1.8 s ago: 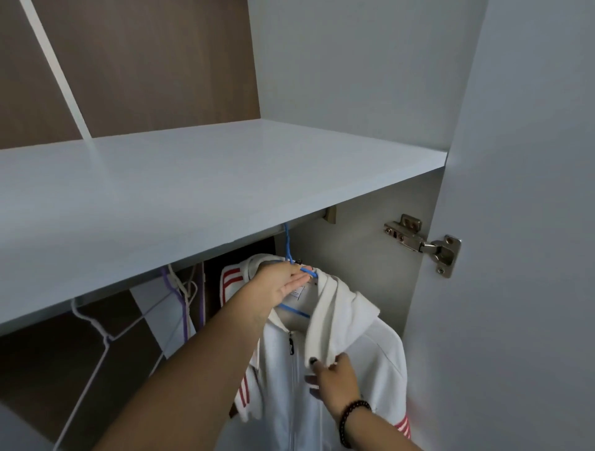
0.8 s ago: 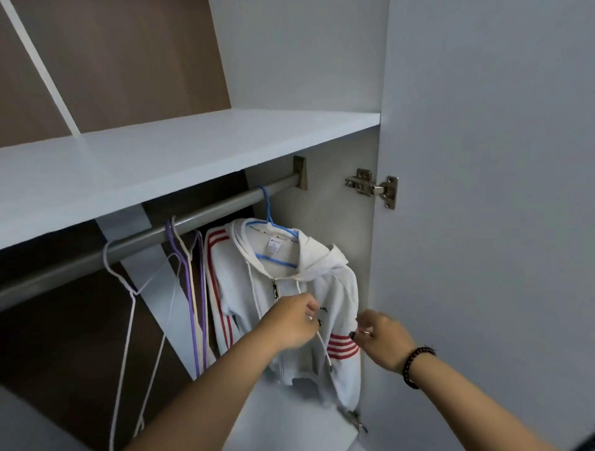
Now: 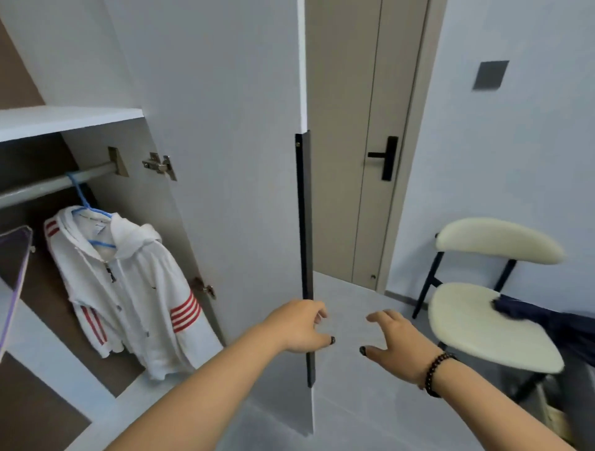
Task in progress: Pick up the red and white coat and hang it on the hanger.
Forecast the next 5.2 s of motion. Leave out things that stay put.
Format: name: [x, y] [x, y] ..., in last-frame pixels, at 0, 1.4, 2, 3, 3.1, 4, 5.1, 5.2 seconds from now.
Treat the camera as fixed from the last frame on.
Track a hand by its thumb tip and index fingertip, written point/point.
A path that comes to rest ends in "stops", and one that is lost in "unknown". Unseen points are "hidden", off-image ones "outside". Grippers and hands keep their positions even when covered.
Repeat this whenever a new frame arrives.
left hand: [335, 338]/[328, 314] outside outside outside outside outside outside outside
right hand: [357, 342]/[364, 311] outside outside outside outside outside outside outside

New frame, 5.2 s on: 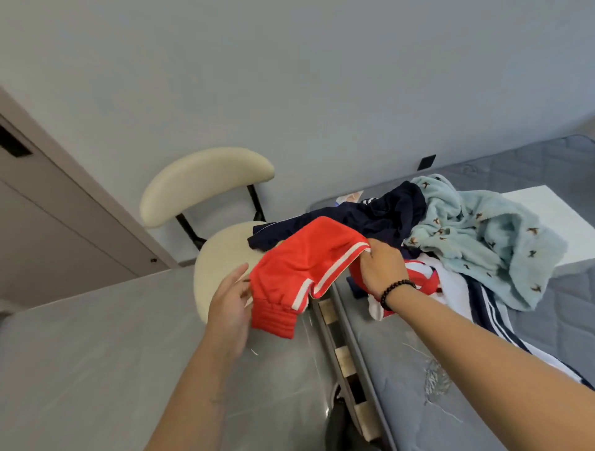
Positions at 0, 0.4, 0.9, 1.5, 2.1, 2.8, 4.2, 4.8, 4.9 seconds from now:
red and white jacket: [335, 260] [278, 381] [147, 391] hidden hidden hidden hidden hidden hidden
left hand: [252, 286]/[255, 265] [298, 366]/[281, 338] [179, 338]/[177, 325] outside unknown
right hand: [368, 247]/[368, 261] [265, 217]/[266, 242] [130, 208]/[123, 229] outside unknown

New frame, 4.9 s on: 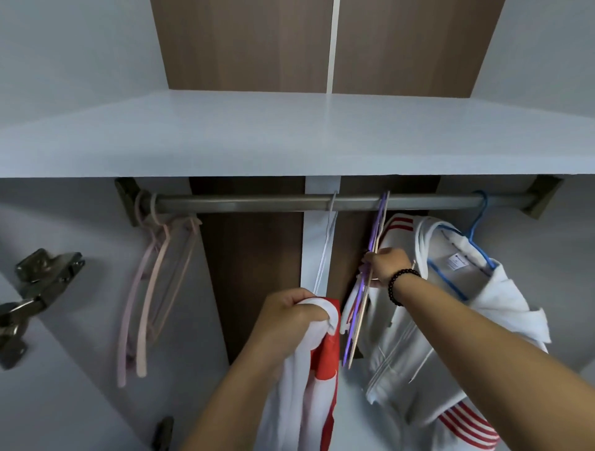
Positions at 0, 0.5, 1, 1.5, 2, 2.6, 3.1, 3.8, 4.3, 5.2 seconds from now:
red and white jacket: [305, 381] [309, 393] outside outside hidden hidden hidden hidden hidden hidden
peach wire hanger: [370, 270] [412, 284] [563, 377] hidden hidden hidden hidden hidden hidden hidden
left hand: [323, 309]/[325, 307] [321, 307]/[319, 310] outside/[408, 419] outside unknown
right hand: [366, 259]/[363, 268] [400, 247]/[392, 252] [532, 317]/[514, 312] outside unknown

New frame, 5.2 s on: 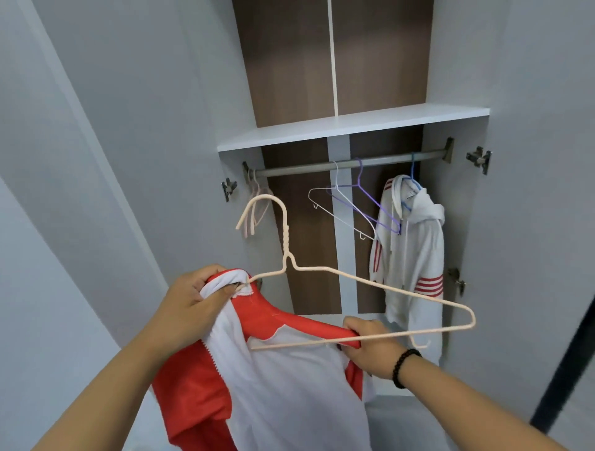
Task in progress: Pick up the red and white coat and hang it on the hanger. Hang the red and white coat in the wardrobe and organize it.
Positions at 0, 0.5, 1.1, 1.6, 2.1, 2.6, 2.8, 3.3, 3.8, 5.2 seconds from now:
red and white jacket: [274, 372] [312, 358] [358, 368] [416, 357] [483, 330] [447, 274] [422, 248] [389, 222] [381, 220] [393, 242]
peach wire hanger: [297, 298] [289, 303] [379, 307] [446, 296] [522, 281] [463, 243] [436, 229] [403, 203] [395, 202] [404, 215]
white wire hanger: [341, 206] [341, 206] [341, 206] [341, 206] [341, 206] [341, 206] [341, 206] [339, 208] [341, 206] [297, 210]
purple hanger: [364, 203] [364, 203] [364, 203] [364, 203] [364, 203] [364, 203] [364, 203] [364, 203] [361, 202] [303, 211]
left hand: [241, 285]/[248, 283] [235, 294]/[238, 284] [339, 297]/[336, 286] [390, 286]/[384, 278] [494, 325]/[514, 287] [400, 249]/[409, 244] [386, 221]/[394, 215] [360, 198]/[356, 196] [375, 207]/[373, 208] [316, 213]/[313, 217]
right hand: [339, 341]/[349, 344] [407, 292]/[436, 293] [393, 297]/[387, 300] [457, 307]/[441, 301] [513, 306]/[516, 325] [459, 271]/[454, 264] [432, 258]/[430, 246] [408, 217]/[404, 220] [401, 208]/[405, 226] [412, 220]/[416, 232]

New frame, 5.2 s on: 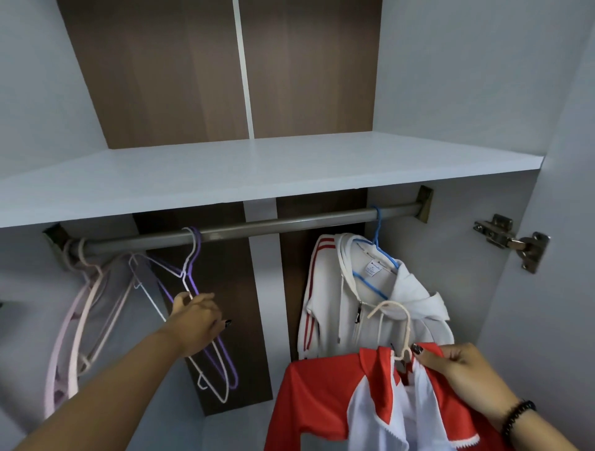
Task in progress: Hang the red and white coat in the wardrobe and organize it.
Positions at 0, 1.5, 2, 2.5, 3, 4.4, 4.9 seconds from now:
red and white jacket: [381, 405] [372, 320] [357, 326] [350, 342] [360, 359] outside outside
peach wire hanger: [404, 358] [349, 244] [349, 250] stops
white wire hanger: [184, 316] [196, 299] stops
purple hanger: [197, 316] [218, 296] stops
left hand: [223, 320]/[217, 327] [353, 316]/[344, 305] [332, 319]/[322, 327] [329, 330]/[320, 342] [323, 433]/[306, 398] outside outside
right hand: [410, 352]/[420, 376] [354, 249]/[368, 263] [389, 275]/[383, 269] [310, 403]/[327, 381] [334, 408]/[343, 422] outside outside

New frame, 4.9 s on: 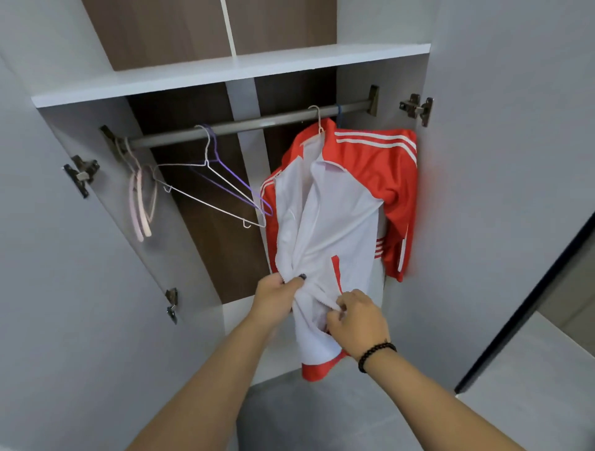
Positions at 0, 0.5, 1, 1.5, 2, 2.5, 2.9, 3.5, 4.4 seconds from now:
red and white jacket: [335, 232] [326, 241] [328, 238] [329, 235] [331, 244] [329, 251] [319, 243] [314, 220] [313, 182]
left hand: [302, 278]/[306, 279] [292, 269]/[293, 269] [293, 264]/[294, 261] [288, 279]/[288, 274] [321, 383]/[327, 386] [335, 410]/[332, 407] [308, 390]/[310, 390] [282, 331]/[286, 334] [282, 241]/[286, 248]
right hand: [337, 311]/[343, 317] [364, 360]/[366, 366] [314, 394]/[322, 387] [321, 394]/[334, 385] [329, 407]/[341, 400] [344, 421]/[348, 420] [336, 427]/[335, 423] [328, 354]/[328, 351] [313, 249]/[315, 246]

